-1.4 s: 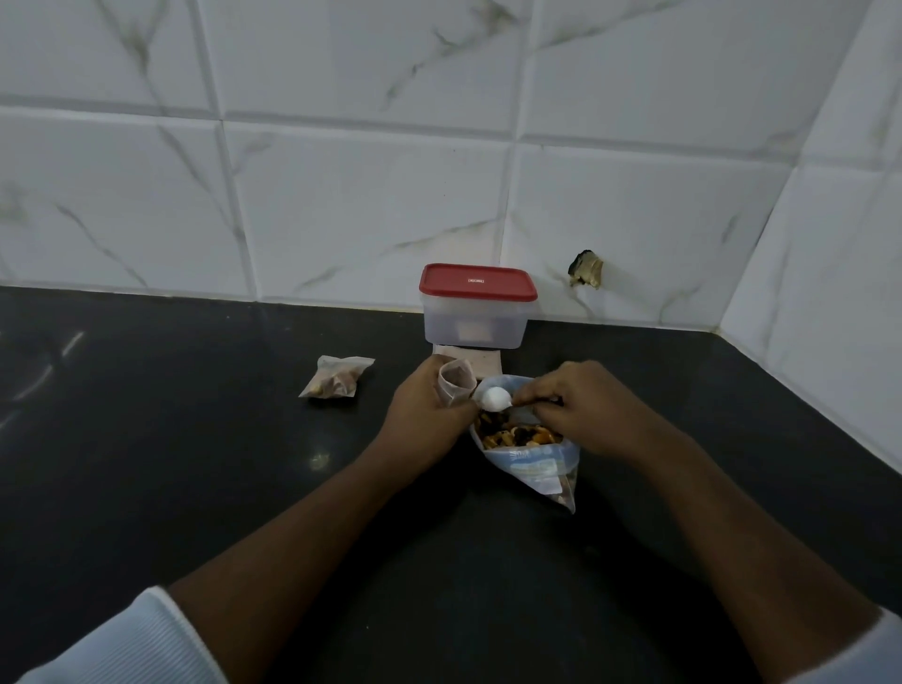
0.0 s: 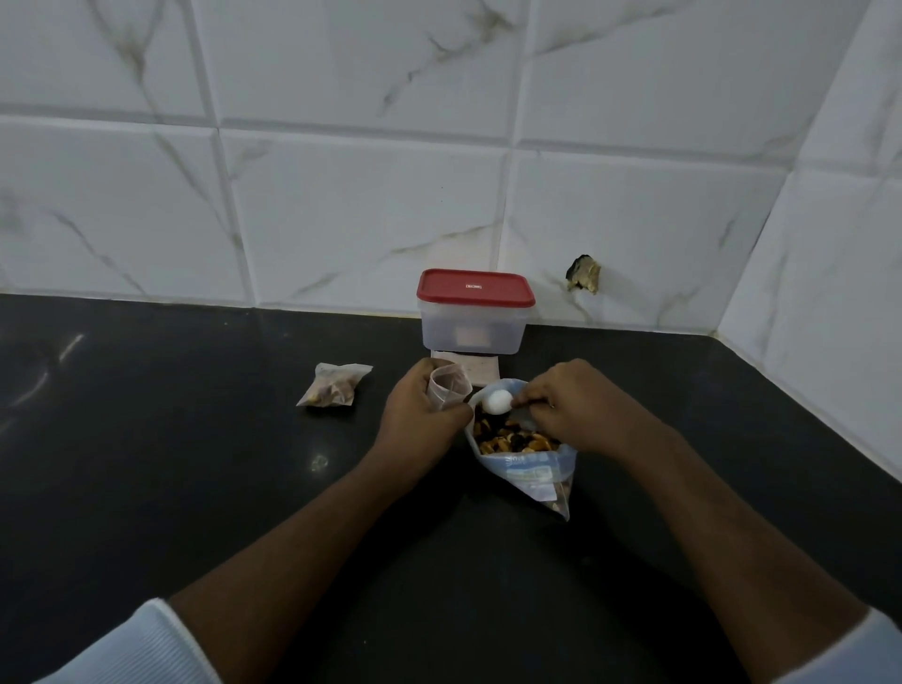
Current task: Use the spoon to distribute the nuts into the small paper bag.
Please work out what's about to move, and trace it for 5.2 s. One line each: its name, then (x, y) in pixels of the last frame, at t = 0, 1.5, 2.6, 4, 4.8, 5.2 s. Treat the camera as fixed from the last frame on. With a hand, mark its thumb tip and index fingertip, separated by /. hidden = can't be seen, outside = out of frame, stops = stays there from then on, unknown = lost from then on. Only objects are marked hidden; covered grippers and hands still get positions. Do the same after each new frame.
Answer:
small white plastic spoon: (503, 402) (503, 395) (513, 403) (527, 379) (520, 404) (520, 399)
small translucent paper bag: (450, 389) (448, 388) (450, 390) (464, 401) (447, 389) (447, 389)
left hand: (468, 407)/(462, 375) (467, 407)/(463, 375) (469, 408)/(465, 375) (485, 417)/(479, 382) (479, 405)/(463, 378) (481, 400)/(465, 375)
right hand: (521, 408)/(504, 399) (531, 397)/(506, 391) (539, 389)/(518, 392) (558, 379)/(538, 377) (545, 396)/(524, 399) (543, 389)/(523, 393)

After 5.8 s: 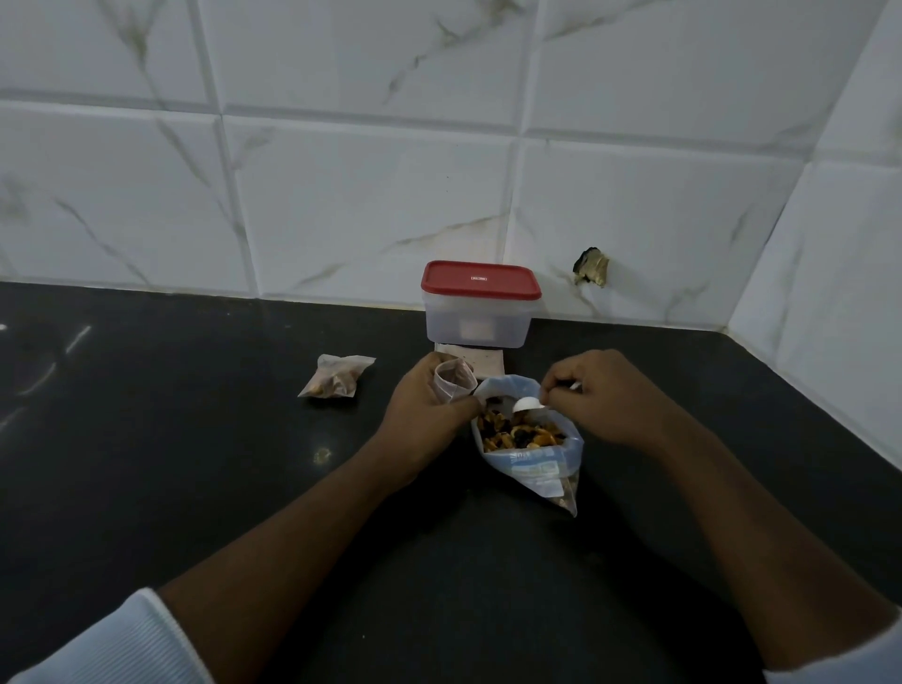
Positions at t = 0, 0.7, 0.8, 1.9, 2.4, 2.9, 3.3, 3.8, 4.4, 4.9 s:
small white plastic spoon: (534, 405) (540, 397) (542, 392) (512, 357) (521, 396) (522, 405) (534, 393) (474, 393) (528, 399) (532, 389)
right hand: (547, 391)/(536, 399) (560, 385)/(545, 387) (566, 380)/(550, 382) (545, 361)/(531, 350) (544, 392)/(522, 390) (548, 386)/(536, 385) (562, 388)/(546, 385) (508, 395)/(489, 381) (551, 397)/(530, 394) (560, 384)/(539, 385)

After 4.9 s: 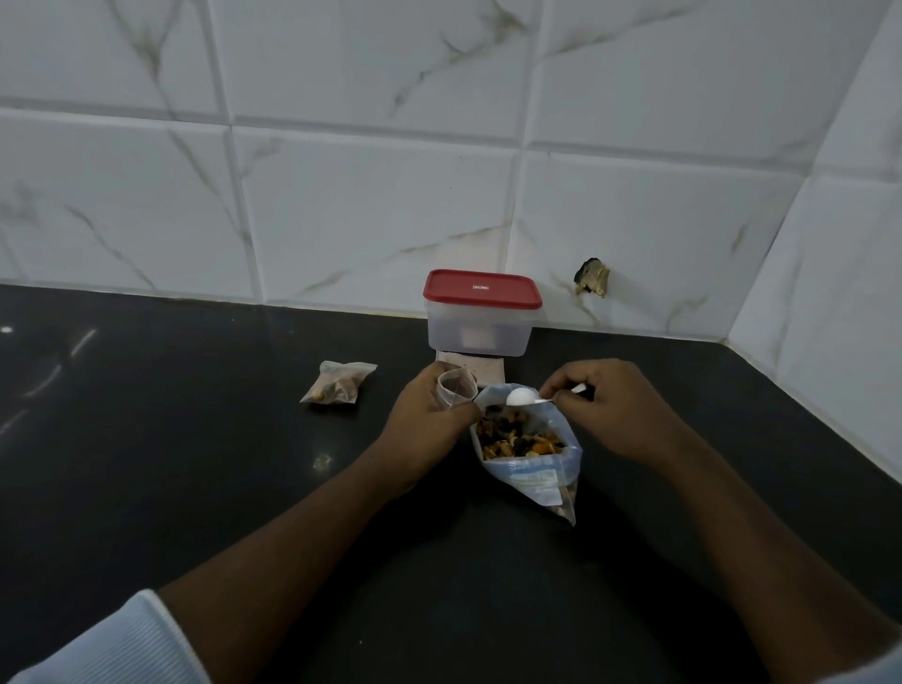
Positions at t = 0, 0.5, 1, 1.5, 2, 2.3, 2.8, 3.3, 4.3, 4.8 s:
small white plastic spoon: (531, 398) (522, 400) (522, 414) (533, 398) (483, 400) (521, 392) (509, 413) (514, 416) (531, 415) (501, 372)
left hand: (479, 403)/(475, 383) (480, 404)/(477, 383) (481, 407)/(478, 383) (482, 406)/(479, 383) (490, 418)/(482, 391) (478, 412)/(478, 385) (480, 409)/(479, 384) (482, 410)/(479, 384) (485, 410)/(483, 385) (489, 414)/(485, 382)
right hand: (560, 393)/(539, 394) (552, 401)/(527, 401) (545, 395)/(530, 395) (564, 394)/(548, 390) (519, 408)/(494, 390) (555, 385)/(538, 386) (537, 412)/(514, 409) (542, 410)/(519, 414) (558, 401)/(544, 401) (542, 373)/(527, 368)

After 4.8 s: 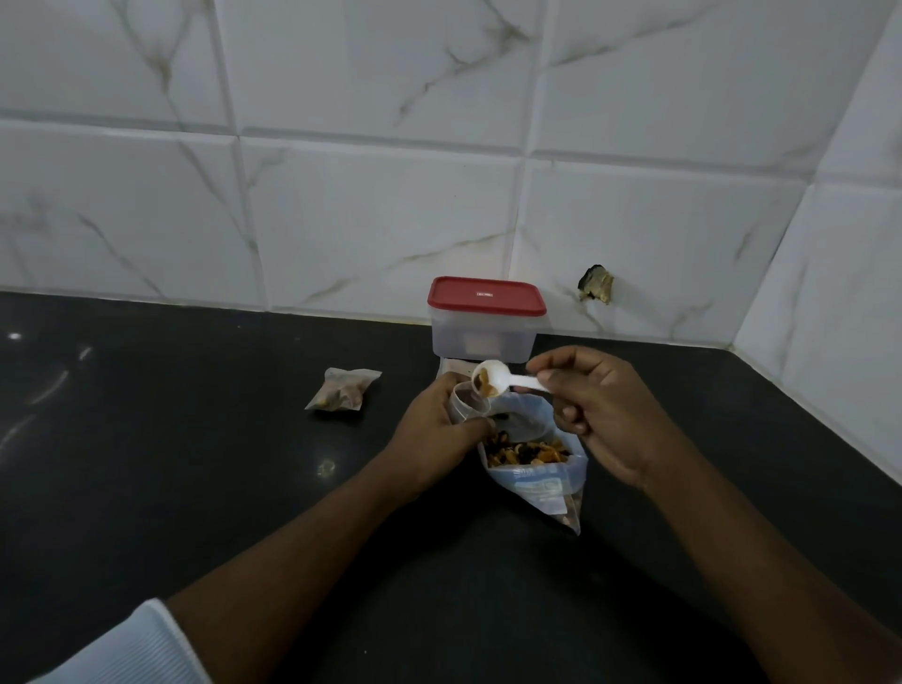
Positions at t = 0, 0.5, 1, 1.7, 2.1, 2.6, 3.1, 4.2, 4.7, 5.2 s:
small white plastic spoon: (506, 379) (510, 375) (530, 414) (533, 420) (522, 424) (523, 425) (524, 380) (537, 402) (547, 408) (532, 413)
right hand: (546, 381)/(531, 376) (545, 377)/(529, 374) (557, 408)/(536, 409) (554, 408)/(536, 412) (542, 403)/(526, 405) (549, 411)/(535, 415) (556, 383)/(539, 378) (568, 399)/(548, 398) (570, 396)/(554, 400) (555, 413)/(537, 414)

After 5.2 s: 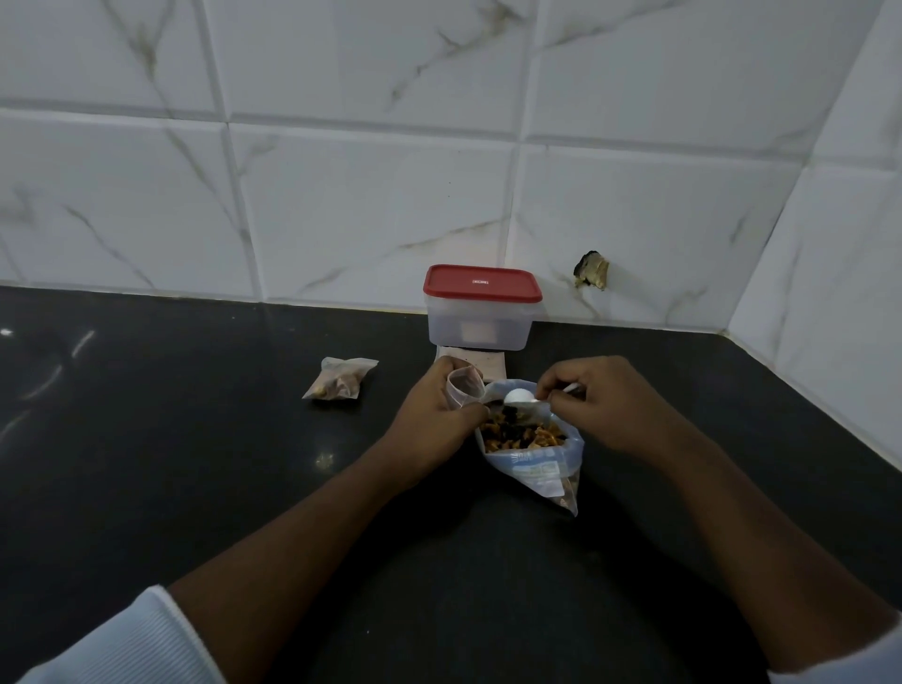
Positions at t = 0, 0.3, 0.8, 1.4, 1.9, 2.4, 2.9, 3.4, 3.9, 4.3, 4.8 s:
small white plastic spoon: (528, 398) (538, 405) (532, 397) (529, 409) (536, 374) (485, 381) (537, 403) (526, 413) stops
small translucent paper bag: (465, 388) (466, 389) (466, 389) (467, 389) (467, 390) (464, 394) (458, 390) (452, 413) (441, 428) (453, 416) (475, 388)
left hand: (487, 404)/(482, 376) (486, 405)/(483, 378) (492, 406)/(485, 379) (494, 407)/(485, 378) (491, 407)/(485, 378) (489, 414)/(481, 377) (485, 367)/(479, 372) (393, 317)/(455, 372) (399, 313)/(444, 360) (424, 315)/(471, 380) (477, 364)/(486, 362)
right hand: (552, 398)/(533, 399) (551, 395)/(535, 398) (551, 389)/(530, 391) (553, 393)/(540, 395) (567, 370)/(552, 368) (517, 384)/(498, 373) (557, 391)/(544, 398) (482, 403)/(471, 401) (474, 419)/(461, 420) (486, 398)/(470, 400) (513, 360)/(511, 350)

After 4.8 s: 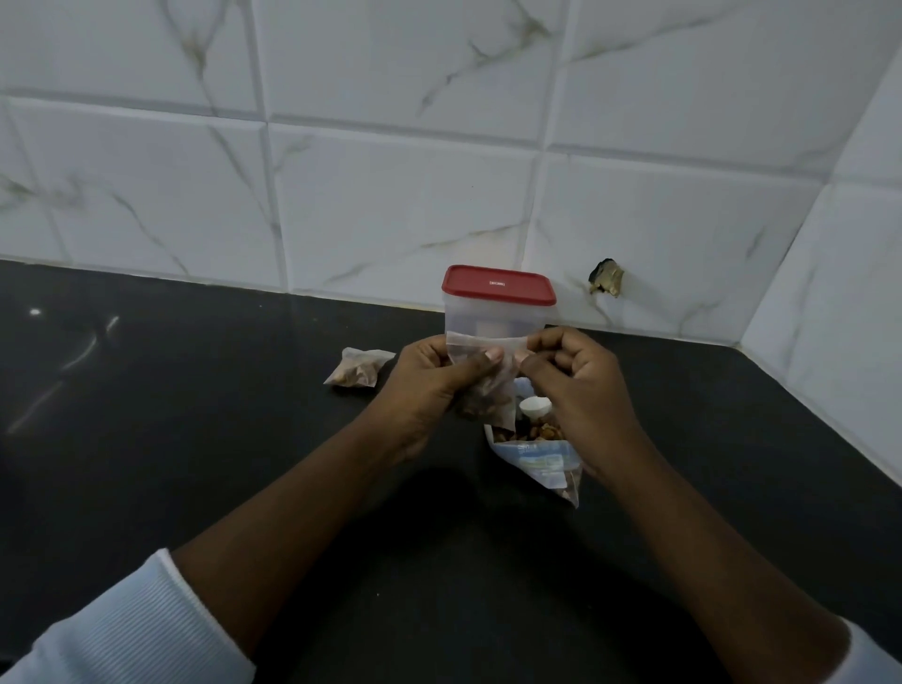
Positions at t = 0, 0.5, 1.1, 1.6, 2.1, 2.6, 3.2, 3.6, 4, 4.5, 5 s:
left hand: (491, 358)/(498, 357) (495, 359)/(500, 359) (489, 355)/(497, 354) (500, 369)/(506, 365) (484, 357)/(490, 366) (498, 370)/(506, 365) (491, 364)/(493, 359) (480, 360)/(488, 362) (499, 367)/(506, 365) (482, 355)/(483, 359) (463, 348)/(463, 356)
right hand: (524, 357)/(523, 347) (526, 359)/(520, 369) (522, 363)/(514, 371) (519, 363)/(514, 371) (522, 364)/(519, 374) (517, 364)/(516, 378) (517, 362)/(512, 369) (520, 363)/(517, 372) (517, 364)/(512, 373) (523, 361)/(518, 369) (522, 361)/(524, 371)

